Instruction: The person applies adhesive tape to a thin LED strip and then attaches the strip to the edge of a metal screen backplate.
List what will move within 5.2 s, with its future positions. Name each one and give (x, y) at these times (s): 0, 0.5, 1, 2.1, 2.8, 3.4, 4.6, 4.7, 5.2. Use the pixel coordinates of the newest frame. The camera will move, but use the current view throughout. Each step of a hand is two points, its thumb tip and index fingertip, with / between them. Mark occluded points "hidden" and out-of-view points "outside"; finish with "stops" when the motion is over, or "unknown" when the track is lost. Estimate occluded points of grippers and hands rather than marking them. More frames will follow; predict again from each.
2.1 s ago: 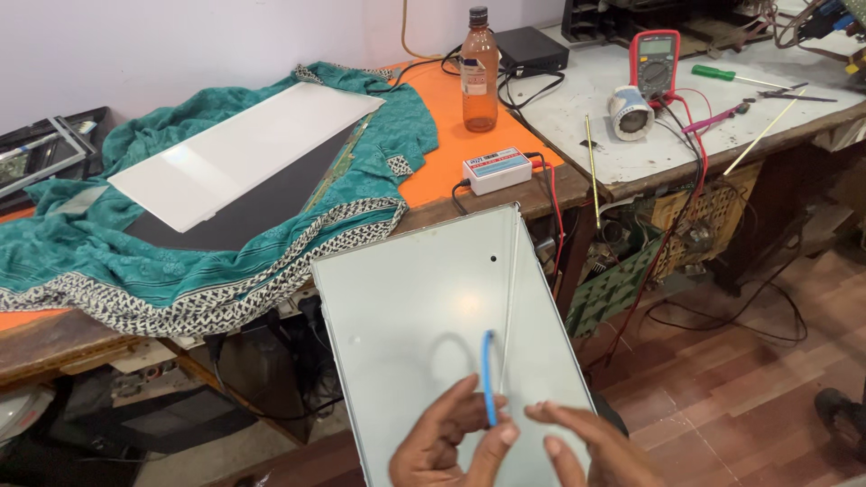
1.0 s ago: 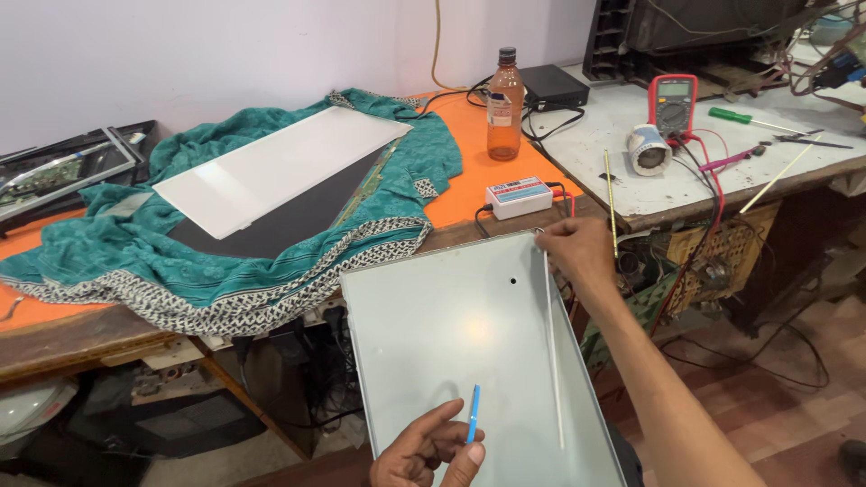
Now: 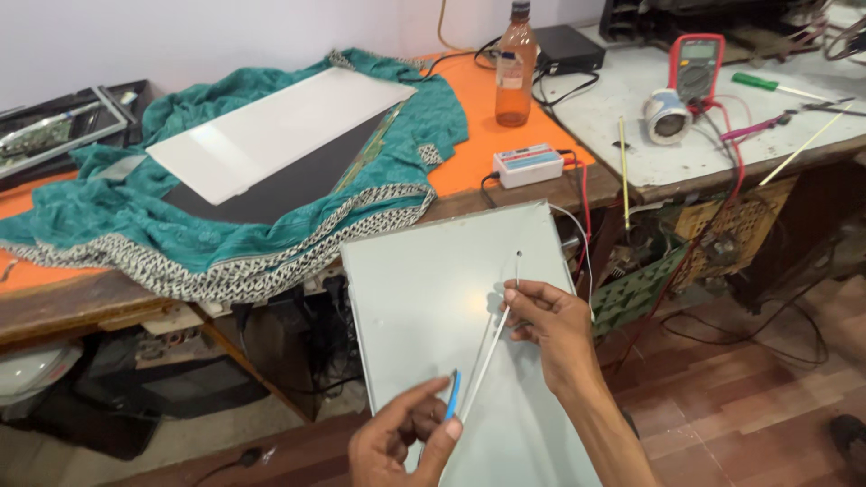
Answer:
blue adhesive tape roll: (452, 403) (473, 431) (527, 399) (531, 363) (524, 373) (520, 378) (547, 383) (548, 381) (574, 424)
thin LED strip with white wires: (486, 363) (506, 379) (549, 394) stops
left hand: (453, 422)/(440, 383) (480, 462)/(471, 421) (548, 430)/(526, 379) (560, 392)/(521, 333) (561, 416)/(523, 341) (563, 426)/(530, 349) (543, 400)/(557, 384) (551, 402)/(564, 383) (566, 416)/(584, 395)
right hand: (510, 294)/(506, 288) (523, 333)/(536, 306) (549, 360)/(562, 327) (561, 357)/(558, 338) (552, 390)/(549, 368) (556, 384)/(555, 381) (558, 418)/(562, 394) (569, 416)/(571, 395) (599, 432)/(594, 420)

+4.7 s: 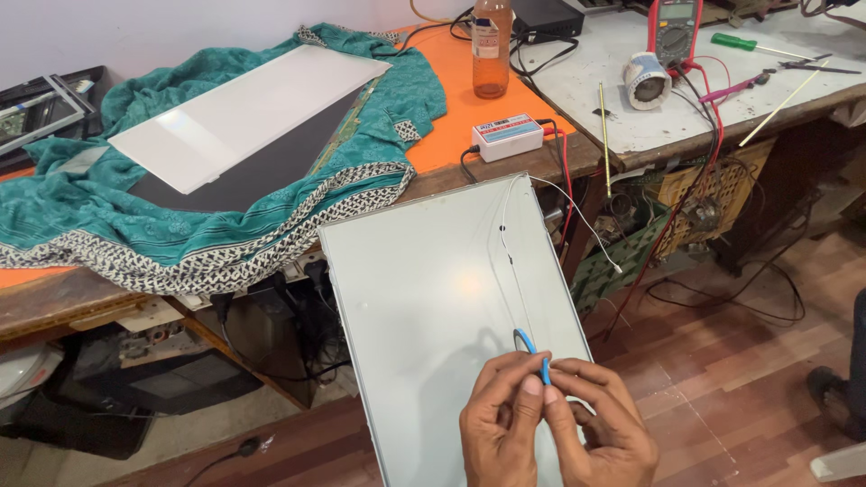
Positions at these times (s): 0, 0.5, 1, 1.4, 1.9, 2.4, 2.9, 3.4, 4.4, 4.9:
blue adhesive tape roll: (532, 357) (558, 397) (571, 436) (584, 426) (565, 345) (547, 339) (548, 331) (519, 280) (504, 263) (509, 257)
thin LED strip with white wires: (529, 329) (529, 329) (539, 377) (577, 356) (596, 344) (594, 332) (623, 285) (546, 218) (552, 188) (544, 191)
left hand: (535, 377)/(547, 358) (549, 390)/(567, 368) (494, 279)/(491, 253) (540, 282)/(536, 259) (530, 265)/(538, 253) (530, 274)/(539, 259) (506, 260)/(506, 251) (460, 229)/(462, 224) (449, 228)/(460, 216) (447, 229)/(459, 206)
right hand: (553, 390)/(554, 370) (583, 403)/(578, 393) (606, 425)/(602, 415) (605, 408)/(601, 395) (563, 302)/(561, 308) (553, 288)/(556, 290) (563, 284)/(562, 280) (509, 235)/(510, 231) (480, 229)/(485, 221) (476, 224)/(483, 219)

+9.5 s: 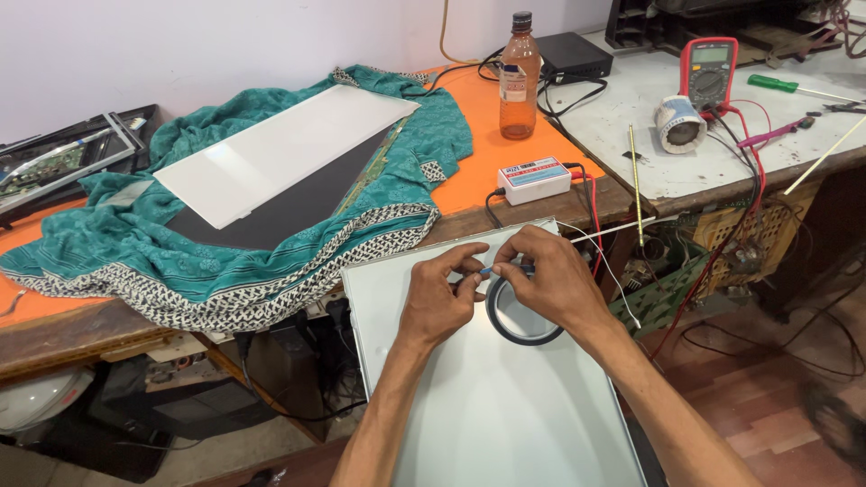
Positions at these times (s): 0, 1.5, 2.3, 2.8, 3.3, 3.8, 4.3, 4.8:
blue adhesive tape roll: (525, 307) (523, 306) (558, 298) (622, 306) (596, 298) hidden hidden hidden
thin LED strip with white wires: (576, 242) (580, 254) (592, 265) (590, 268) (588, 281) (584, 276) stops
right hand: (497, 268)/(502, 265) (507, 281)/(505, 244) (543, 287)/(542, 258) (587, 298)/(589, 284) (563, 297)/(577, 292) (568, 285)/(560, 272) (569, 283)/(562, 272) (566, 274)/(560, 270)

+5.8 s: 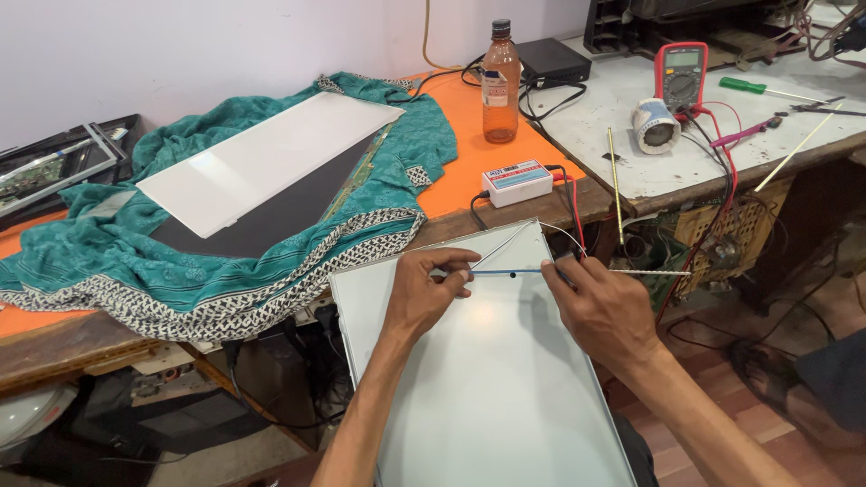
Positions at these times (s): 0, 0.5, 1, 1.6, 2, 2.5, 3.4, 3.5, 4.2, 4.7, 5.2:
blue adhesive tape roll: hidden hidden hidden hidden hidden (575, 283) (575, 286) (578, 281) (585, 296) (585, 301) (612, 309)
thin LED strip with white wires: (575, 272) (580, 272) (578, 276) (579, 275) (579, 275) (577, 272) (574, 274) (574, 276) (568, 282) stops
left hand: (462, 274)/(477, 257) (476, 283)/(480, 267) (477, 281)/(479, 270) (478, 278)/(481, 274) (478, 277)/(481, 273) (476, 279)/(479, 255) (489, 276)/(484, 269) (487, 273)/(482, 270) (483, 268)/(456, 233) (519, 261)/(530, 266) (516, 255)/(528, 268)
right hand: (566, 289)/(549, 263) (563, 281)/(556, 262) (563, 285)/(554, 265) (561, 285)/(551, 265) (561, 284)/(549, 265) (565, 284)/(554, 263) (560, 283)/(548, 265) (553, 278)/(549, 265) (572, 291)/(568, 273) (570, 291)/(568, 277) (592, 299)/(593, 274)

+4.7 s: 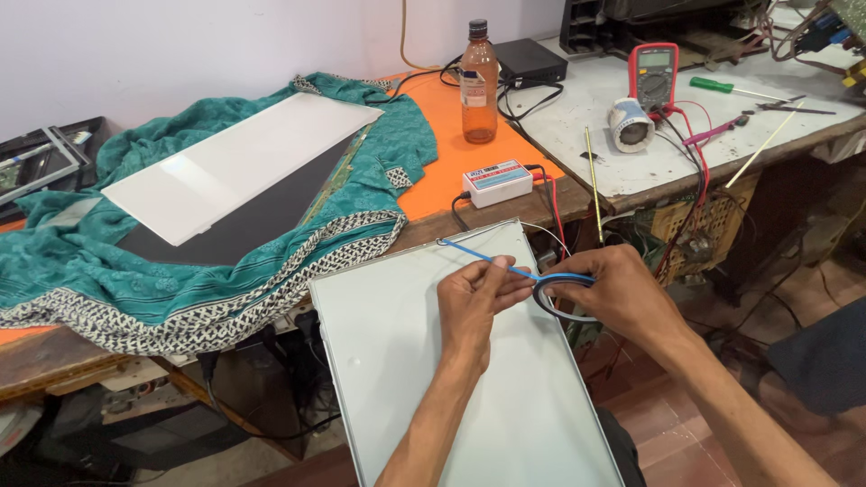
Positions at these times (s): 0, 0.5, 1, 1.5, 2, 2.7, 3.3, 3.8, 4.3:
blue adhesive tape roll: (568, 298) (593, 305) (653, 327) (688, 345) (723, 363) stops
right hand: (553, 288)/(551, 274) (574, 295)/(575, 271) (627, 321)/(625, 299) (660, 337)/(658, 318) (680, 346)/(678, 333) (685, 353)/(680, 333) (682, 352)/(680, 332) stops

